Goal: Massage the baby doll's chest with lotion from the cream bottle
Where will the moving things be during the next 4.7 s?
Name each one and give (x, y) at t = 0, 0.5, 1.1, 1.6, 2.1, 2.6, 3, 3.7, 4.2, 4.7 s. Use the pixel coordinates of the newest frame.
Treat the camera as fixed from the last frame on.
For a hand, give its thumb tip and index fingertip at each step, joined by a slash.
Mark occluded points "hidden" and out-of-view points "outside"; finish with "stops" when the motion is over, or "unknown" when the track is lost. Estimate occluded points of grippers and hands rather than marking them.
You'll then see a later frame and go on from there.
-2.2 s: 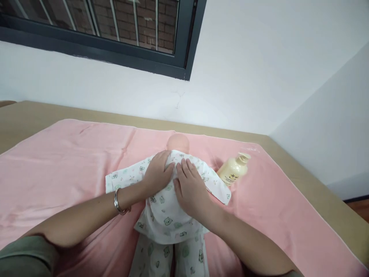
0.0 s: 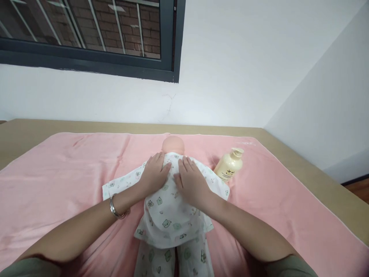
left hand: (169, 164)/(167, 153) (168, 165)/(168, 153) (167, 163)/(166, 152) (168, 164)/(168, 155) (170, 169)/(173, 159) (175, 177)/(174, 162) (169, 160)/(168, 158) (169, 163)/(168, 156) stops
right hand: (177, 172)/(179, 159) (177, 172)/(180, 159) (180, 169)/(180, 161) (180, 162)/(182, 153) (180, 162)/(180, 154) (178, 167)/(177, 157) (176, 170)/(173, 160) (179, 162)/(181, 153) (179, 163)/(180, 154) (178, 169)/(179, 157)

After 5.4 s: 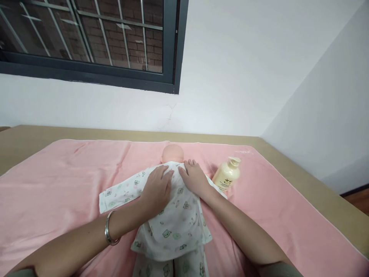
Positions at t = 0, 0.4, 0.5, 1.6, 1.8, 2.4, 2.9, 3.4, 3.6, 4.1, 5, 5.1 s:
left hand: (169, 179)/(173, 171) (168, 172)/(169, 164) (168, 173)/(169, 164) (169, 173)/(169, 165) (169, 173)/(170, 164) (169, 173)/(169, 165) (169, 173)/(169, 165) (168, 178)/(169, 167) (167, 174)/(168, 165) (167, 173)/(169, 163) (153, 164)/(143, 152) (155, 160)/(145, 148)
right hand: (180, 169)/(181, 165) (177, 172)/(177, 166) (178, 171)/(179, 165) (179, 171)/(178, 163) (179, 171)/(179, 163) (179, 171)/(178, 165) (179, 170)/(179, 163) (177, 174)/(180, 164) (175, 180)/(177, 166) (172, 183)/(172, 169) (165, 194)/(165, 172) (167, 191)/(168, 170)

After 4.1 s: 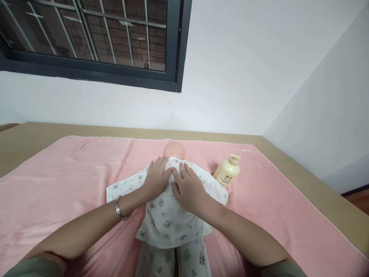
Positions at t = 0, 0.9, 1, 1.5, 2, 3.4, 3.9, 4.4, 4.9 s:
left hand: (169, 169)/(171, 159) (156, 160)/(146, 149) (158, 156)/(148, 145) (209, 145)/(219, 151) (202, 157)/(213, 162) (163, 149)/(169, 145) (157, 143)/(182, 143) (195, 177)/(201, 162) (183, 158)/(174, 140)
right hand: (174, 178)/(174, 165) (167, 188)/(168, 167) (169, 185)/(171, 165) (231, 165)/(234, 149) (230, 163)/(232, 151) (224, 153)/(227, 146) (155, 184)/(163, 156) (200, 167)/(203, 148) (140, 201)/(151, 161)

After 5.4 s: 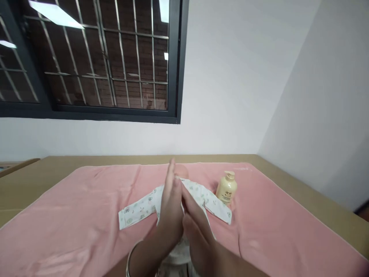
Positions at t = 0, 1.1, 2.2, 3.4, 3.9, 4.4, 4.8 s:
left hand: (176, 175)/(175, 161) (173, 186)/(174, 182) stops

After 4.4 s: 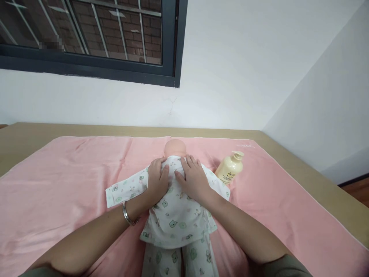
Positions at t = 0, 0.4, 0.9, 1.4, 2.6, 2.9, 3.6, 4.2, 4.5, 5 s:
left hand: (166, 165)/(167, 159) (166, 165)/(167, 160) (162, 164)/(165, 159) (168, 166)/(165, 156) (172, 166)/(173, 162) (174, 171)/(175, 162) (172, 164)/(173, 163) (173, 169)/(173, 160) stops
right hand: (177, 170)/(181, 157) (176, 172)/(176, 160) (173, 175)/(177, 158) (179, 166)/(183, 154) (181, 168)/(183, 160) (181, 165)/(182, 159) (178, 171)/(179, 164) (181, 163)/(181, 158) stops

